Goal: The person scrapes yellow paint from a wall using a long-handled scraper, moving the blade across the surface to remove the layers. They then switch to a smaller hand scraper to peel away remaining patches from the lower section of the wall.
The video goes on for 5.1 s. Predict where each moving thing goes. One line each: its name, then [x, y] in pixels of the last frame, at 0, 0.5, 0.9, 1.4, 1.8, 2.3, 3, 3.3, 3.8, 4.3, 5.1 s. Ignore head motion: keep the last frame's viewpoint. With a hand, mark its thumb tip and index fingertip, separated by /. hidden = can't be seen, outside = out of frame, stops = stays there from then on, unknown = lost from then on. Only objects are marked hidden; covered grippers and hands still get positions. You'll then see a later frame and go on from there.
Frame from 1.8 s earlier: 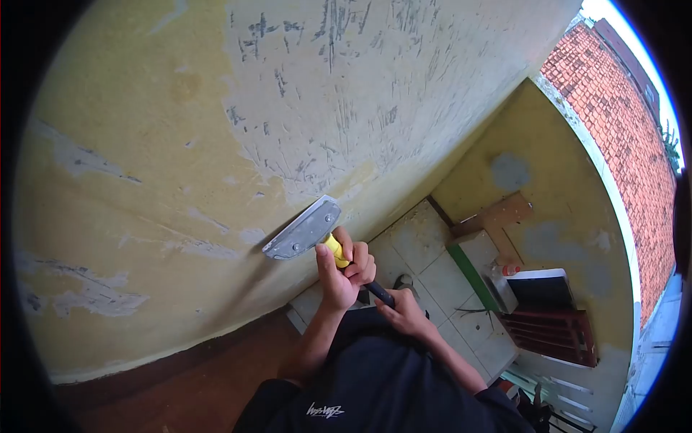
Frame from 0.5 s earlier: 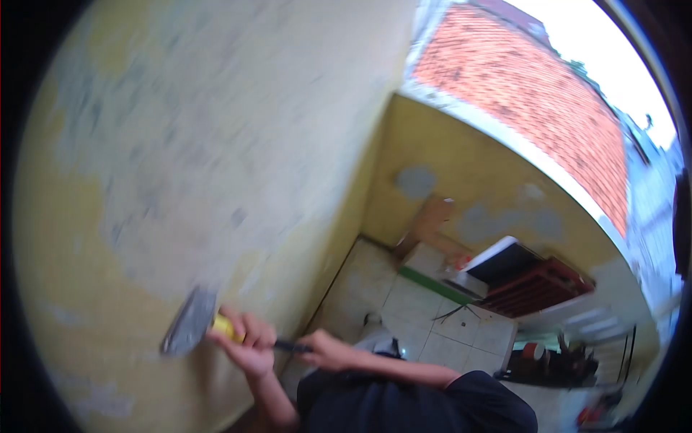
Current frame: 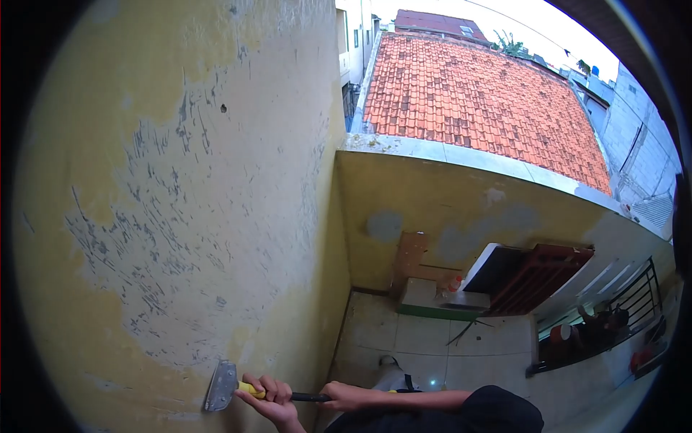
long-handled scraper with black and yellow handle: [251, 391] [262, 388] [273, 382] [269, 380] [267, 380] [256, 368] [248, 368] [263, 368] [266, 382] [265, 386] [257, 378]
left hand: [232, 390]/[259, 389] [243, 386]/[269, 386] [263, 370]/[282, 380] [276, 367]/[285, 382] [275, 367]/[283, 383] [263, 356]/[271, 373] [255, 355]/[263, 373] [266, 355]/[274, 374] [264, 367]/[273, 386] [259, 369]/[268, 388] [254, 363]/[262, 383]
right hand: [321, 404]/[331, 403] [323, 400]/[335, 397] [336, 394]/[344, 392] [342, 395]/[347, 392] [339, 395]/[347, 393] [324, 392]/[335, 392] [317, 397]/[328, 394] [320, 394]/[338, 393] [325, 400]/[344, 396] [322, 399]/[340, 397] [313, 399]/[328, 398]

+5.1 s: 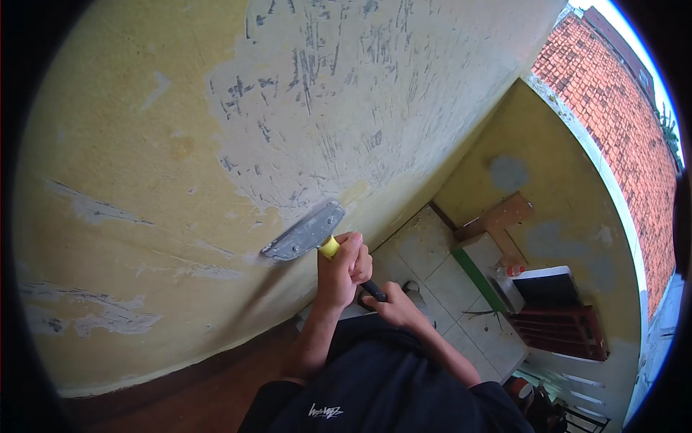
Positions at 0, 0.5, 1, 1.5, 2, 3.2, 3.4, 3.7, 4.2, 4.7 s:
long-handled scraper with black and yellow handle: [331, 249] [328, 255] [316, 250] [326, 252] [327, 251] [306, 267] [305, 267] [295, 256] [301, 266] [301, 257]
left hand: [355, 235]/[346, 264] [353, 238]/[348, 266] [349, 230]/[340, 262] [357, 235]/[349, 264] [360, 236]/[351, 265] [334, 247]/[328, 281] unknown
right hand: [367, 300]/[381, 307] [368, 303]/[383, 308] [362, 300]/[379, 305] [367, 303]/[383, 308] [367, 306]/[386, 311] [360, 313]/[385, 318] [360, 313]/[386, 318] [356, 308]/[382, 315] [361, 314]/[383, 320] [358, 315]/[383, 321]

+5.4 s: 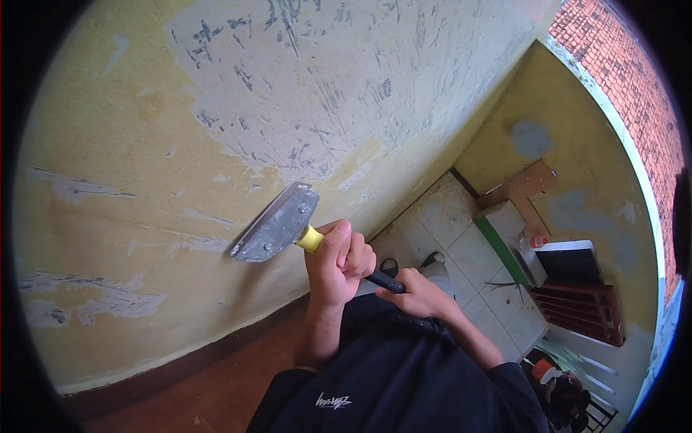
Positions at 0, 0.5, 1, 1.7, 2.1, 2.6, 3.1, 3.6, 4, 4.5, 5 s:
long-handled scraper with black and yellow handle: [313, 240] [311, 238] [295, 238] [395, 207] [407, 197] [397, 171] [394, 167] [392, 119] [411, 137] [409, 148] [408, 129]
left hand: [340, 222]/[336, 258] [339, 218]/[333, 255] [326, 221]/[325, 258] [417, 203]/[408, 220] [422, 187]/[432, 189] [401, 143]/[421, 156] [399, 138]/[422, 151] [399, 80]/[437, 103] [416, 106]/[443, 123] [414, 119]/[439, 136] [414, 100]/[438, 118]
right hand: [378, 292]/[406, 298] [376, 290]/[404, 297] [371, 291]/[393, 297] [424, 272]/[430, 284] [441, 249]/[440, 260] [441, 228]/[444, 246] [443, 229]/[448, 242] [449, 215]/[457, 232] [451, 212]/[459, 239] [450, 214]/[461, 239] [451, 201]/[460, 228]

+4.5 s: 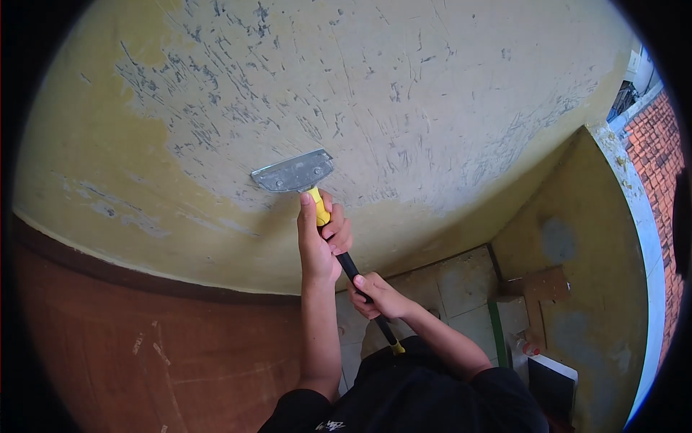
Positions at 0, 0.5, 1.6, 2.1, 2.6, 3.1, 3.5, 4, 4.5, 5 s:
long-handled scraper with black and yellow handle: [320, 211] [312, 198] [349, 235] [359, 232] [389, 230] [393, 232] [390, 230] [391, 227] [390, 226] [399, 223]
left hand: [298, 194]/[328, 210] [289, 183]/[319, 197] [334, 225]/[357, 236] [346, 219]/[367, 230] [380, 216]/[397, 230] [386, 216]/[400, 232] unknown
right hand: [358, 275]/[367, 301] [355, 264]/[365, 291] [377, 281]/[382, 302] [388, 276]/[393, 297] [409, 277]/[410, 300] [412, 278]/[413, 303] [413, 278]/[414, 302] [414, 275]/[416, 299] [413, 273]/[415, 297] unknown

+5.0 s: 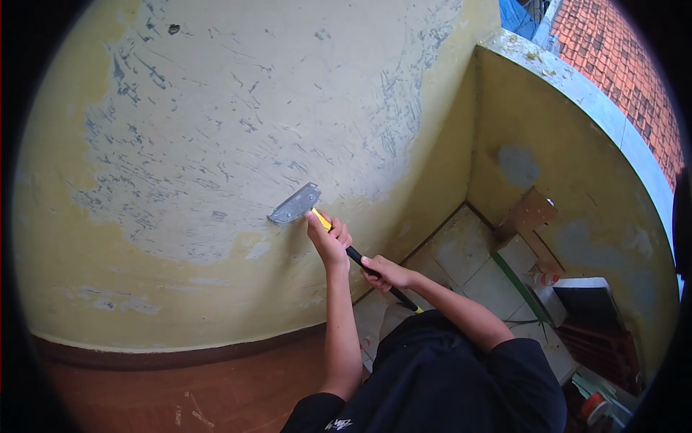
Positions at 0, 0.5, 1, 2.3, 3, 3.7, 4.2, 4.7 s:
long-handled scraper with black and yellow handle: [324, 223] [326, 240] [322, 238] [323, 234] [323, 233] [391, 194] [370, 204] [281, 280]
left hand: [307, 213]/[329, 221] [308, 231]/[330, 237] [303, 230]/[326, 235] [303, 225]/[325, 232] [304, 224]/[326, 232] [379, 179]/[395, 194] [357, 189]/[373, 203] [256, 279]/[281, 279]

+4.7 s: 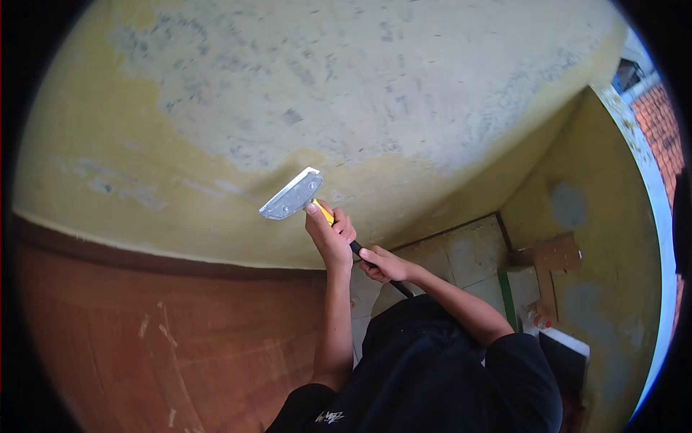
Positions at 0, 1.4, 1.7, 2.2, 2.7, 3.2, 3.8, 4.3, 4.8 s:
long-handled scraper with black and yellow handle: [327, 215] [359, 197] [371, 196] [393, 192] [396, 192] [394, 185] [392, 176] [396, 180] [393, 164]
left hand: [304, 206]/[330, 215] [345, 179]/[362, 195] [358, 178]/[374, 195] [385, 174]/[396, 192] [386, 175]/[397, 192] [384, 167]/[396, 184] [382, 158]/[396, 175] [385, 162]/[398, 182] [377, 142]/[399, 164]
right hand: [363, 247]/[382, 267] [388, 233]/[400, 256] [396, 233]/[407, 257] [412, 232]/[420, 257] [414, 233]/[422, 259] [413, 225]/[422, 251] [412, 216]/[421, 242] [415, 223]/[423, 249] [421, 220]/[431, 250]

